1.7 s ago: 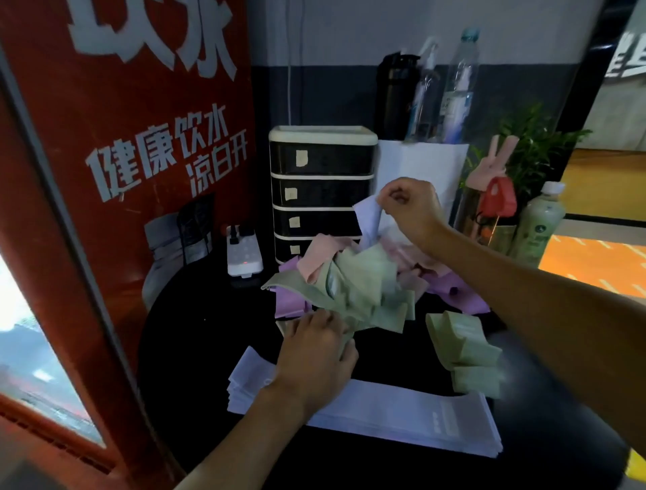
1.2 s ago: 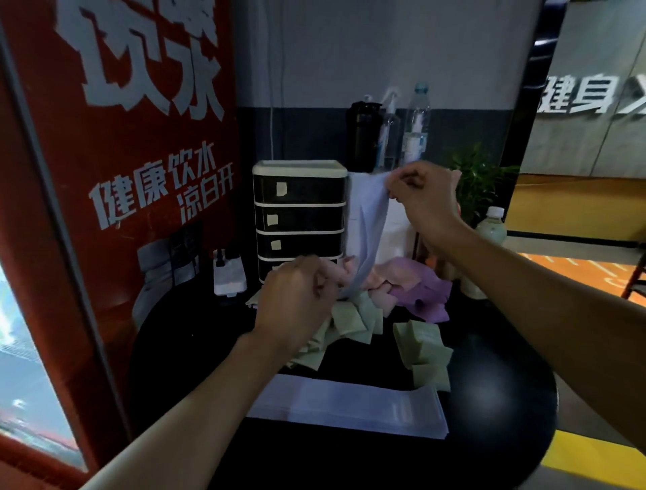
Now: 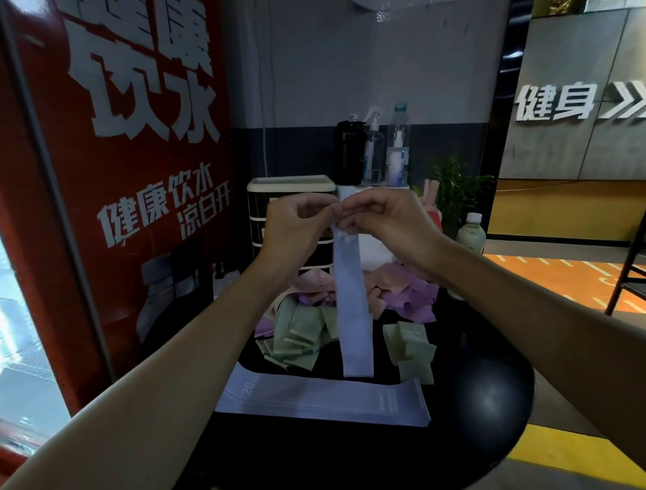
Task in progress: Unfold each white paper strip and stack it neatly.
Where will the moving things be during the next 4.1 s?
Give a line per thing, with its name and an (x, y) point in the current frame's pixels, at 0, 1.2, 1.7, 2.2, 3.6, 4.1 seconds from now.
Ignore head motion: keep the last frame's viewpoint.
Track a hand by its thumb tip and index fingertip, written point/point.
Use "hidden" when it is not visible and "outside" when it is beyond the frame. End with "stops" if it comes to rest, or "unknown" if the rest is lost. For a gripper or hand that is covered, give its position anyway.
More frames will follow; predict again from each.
white paper strip: (351, 293) (363, 277) (368, 293) (330, 349) hidden hidden
bunch of green paper strips: (300, 331) (300, 331) (300, 331) (300, 331) (322, 329) (312, 329)
left hand: (337, 208)/(338, 204) (348, 287)/(352, 290) (320, 341)/(326, 332) (259, 338)/(262, 328) (308, 331)/(299, 313) (324, 332)/(313, 303)
right hand: (360, 223)/(342, 209) (375, 200)/(374, 197) (413, 232)/(418, 216) (419, 325)/(420, 311) (375, 342)/(383, 340) (333, 333)/(333, 305)

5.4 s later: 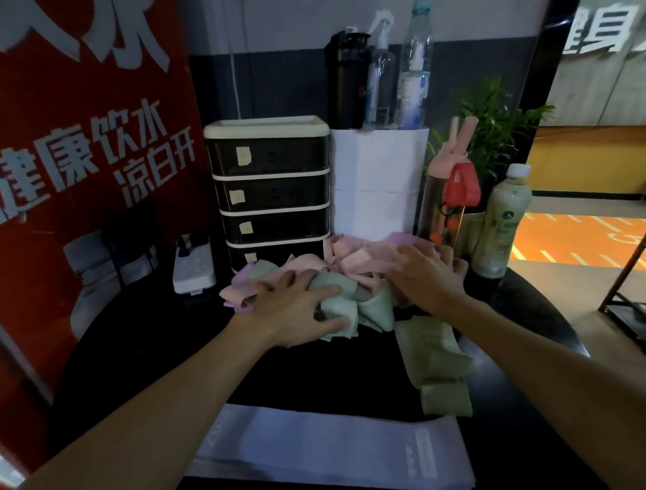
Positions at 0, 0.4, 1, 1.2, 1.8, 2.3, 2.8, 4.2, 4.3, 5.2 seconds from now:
stack of white paper strips: (328, 450) (328, 450) (328, 450) (328, 450) (328, 450) (328, 450) (323, 449) (331, 427) stops
green paper strip: (435, 362) (435, 362) (435, 362) (430, 369) (404, 302) (403, 321) stops
bunch of green paper strips: (343, 303) (346, 303) (362, 324) (358, 325) (343, 311) (307, 342) stops
bunch of pink and purple paper strips: (376, 259) (379, 266) (386, 269) (373, 268) stops
left hand: (347, 320)/(341, 287) (342, 326)/(335, 290) (365, 316)/(360, 278) (374, 327)/(379, 298) (374, 329)/(368, 303) (324, 361)/(326, 352) (275, 462)/(257, 418) (253, 450)/(238, 425) (250, 446)/(232, 429) (238, 442)/(229, 427)
right hand: (388, 272)/(396, 255) (384, 274)/(379, 272) (401, 310)/(398, 297) (415, 343)/(408, 326) (410, 284)/(417, 279) (420, 322)/(422, 316) (393, 457)/(407, 434) (423, 432)/(417, 380) (420, 430)/(414, 386) (427, 430)/(435, 416)

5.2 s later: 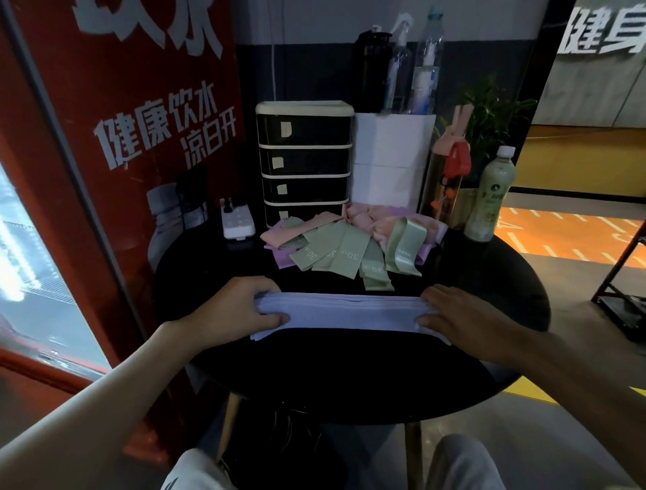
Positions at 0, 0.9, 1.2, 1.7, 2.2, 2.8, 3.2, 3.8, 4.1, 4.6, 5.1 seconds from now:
stack of white paper strips: (348, 313) (350, 260) (356, 284) (373, 281) (362, 264) (286, 205) (301, 258) (305, 316) (305, 318) (303, 322) (296, 317)
left hand: (287, 317)/(281, 307) (290, 195)/(261, 175) (311, 212)/(283, 182) (364, 202)/(327, 152) (342, 192)/(328, 165) (286, 198)/(292, 192) (297, 278)/(306, 269) (266, 283)/(267, 272) (272, 292)/(274, 275) (285, 282)/(284, 280) (292, 287)/(286, 291)
right hand: (415, 318)/(422, 312) (412, 301)/(411, 313) (401, 322)/(424, 326) (364, 179)/(366, 159) (345, 150)/(336, 150) (304, 104)/(289, 100) (307, 187)/(299, 190) (292, 256)/(291, 262) (285, 267)/(287, 270) (284, 274)/(280, 281) (291, 323)/(320, 338)

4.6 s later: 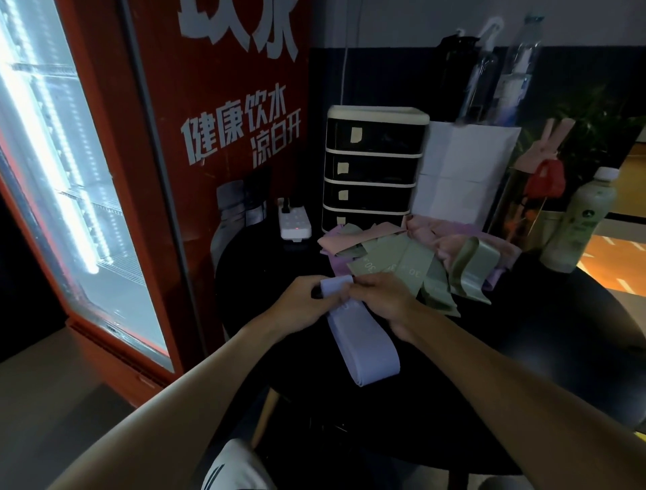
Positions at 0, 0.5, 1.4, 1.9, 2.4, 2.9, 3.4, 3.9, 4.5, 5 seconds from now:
stack of white paper strips: (360, 337) (355, 332) (341, 330) (337, 326) (347, 335) (351, 337) (354, 332) (352, 333) (351, 324) (297, 262)
left hand: (345, 293)/(342, 290) (352, 299)/(345, 302) (329, 303)/(329, 283) (320, 313)/(305, 285) (336, 345)/(343, 285) (336, 343)/(346, 305) (336, 341)/(335, 318) (330, 345)/(335, 318) (327, 313)/(318, 287) (286, 228)/(270, 220)
right hand: (345, 285)/(340, 291) (354, 339)/(381, 359) (344, 348)/(357, 334) (359, 351)/(368, 330) (366, 354)/(353, 310) (362, 346)/(357, 306) (369, 352)/(376, 291) (372, 350)/(379, 304) (373, 327)/(373, 313) (306, 266)/(305, 271)

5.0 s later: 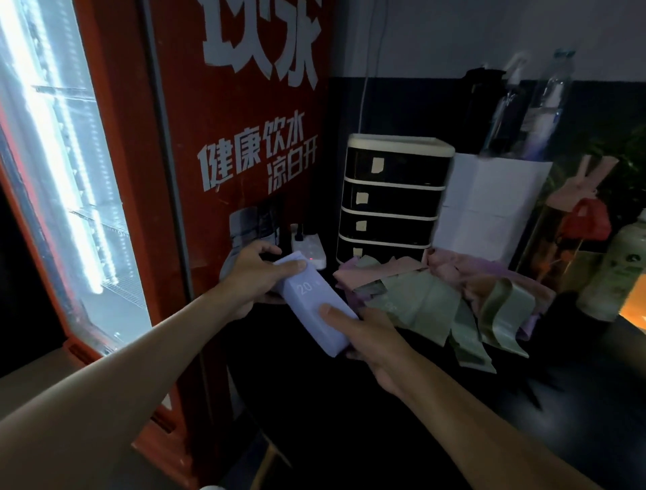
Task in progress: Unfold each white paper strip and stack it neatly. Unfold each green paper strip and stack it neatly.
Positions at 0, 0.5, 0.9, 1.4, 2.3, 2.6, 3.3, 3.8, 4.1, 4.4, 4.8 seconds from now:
green paper strip: hidden hidden hidden hidden hidden hidden hidden (446, 299) (447, 300) (446, 291) (466, 243)
bunch of green paper strips: (422, 306) (422, 306) (422, 306) (422, 306) (422, 306) (422, 306) (422, 306) (459, 311) (475, 330) (461, 364) (461, 364)
left hand: (303, 264)/(286, 253) (303, 262)/(293, 261) (308, 265)/(301, 265) (302, 279)/(301, 271) (310, 287)/(309, 280) (331, 288)/(331, 286) (428, 325)/(411, 331) (433, 305)/(440, 303) (445, 281)/(456, 284) (449, 263)/(460, 255) (458, 206)/(466, 213)
right hand: (325, 308)/(322, 312) (309, 288)/(319, 313) (296, 310)/(318, 284) (298, 308)/(317, 287) (302, 318)/(325, 281) (339, 325)/(355, 293) (440, 347)/(449, 336) (458, 331)/(459, 326) (462, 285)/(451, 257) (450, 270)/(455, 270) (471, 223)/(476, 216)

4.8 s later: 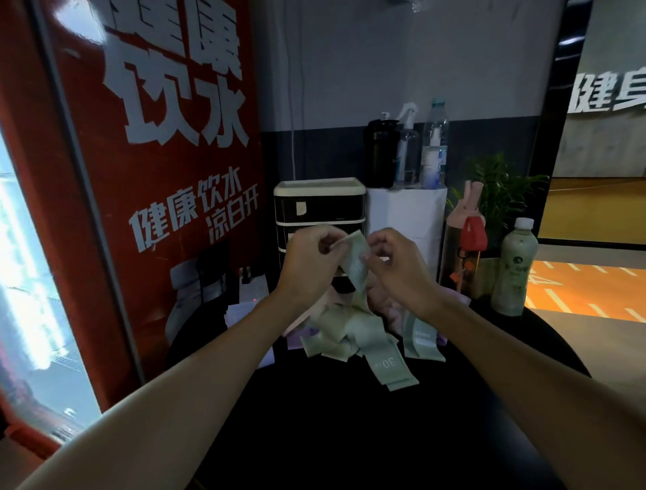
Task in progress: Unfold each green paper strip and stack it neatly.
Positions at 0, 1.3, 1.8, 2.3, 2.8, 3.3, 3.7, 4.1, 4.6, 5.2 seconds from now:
green paper strip: (356, 271) (374, 387) (369, 442) (379, 460) (394, 461) stops
green paper strip: (422, 337) (422, 337) (422, 337) (422, 337) (422, 337) (420, 329) (436, 359) (477, 374) (500, 364) (493, 359)
left hand: (344, 241)/(351, 246) (292, 306)/(294, 311) (269, 385)/(267, 378) (295, 444)/(288, 430) (391, 444)/(376, 438) (391, 443)/(379, 440) (398, 430)/(391, 434) (471, 362)/(467, 336) (494, 361)/(487, 364) (444, 372)/(436, 376)
right hand: (360, 253)/(361, 247) (421, 412)/(419, 418) (455, 433)/(451, 439) (476, 477)/(468, 461) (435, 370)/(441, 360) (441, 343)/(436, 345) (463, 348)/(460, 335) (504, 356)/(490, 329) (535, 330)/(535, 328) (596, 321)/(601, 314)

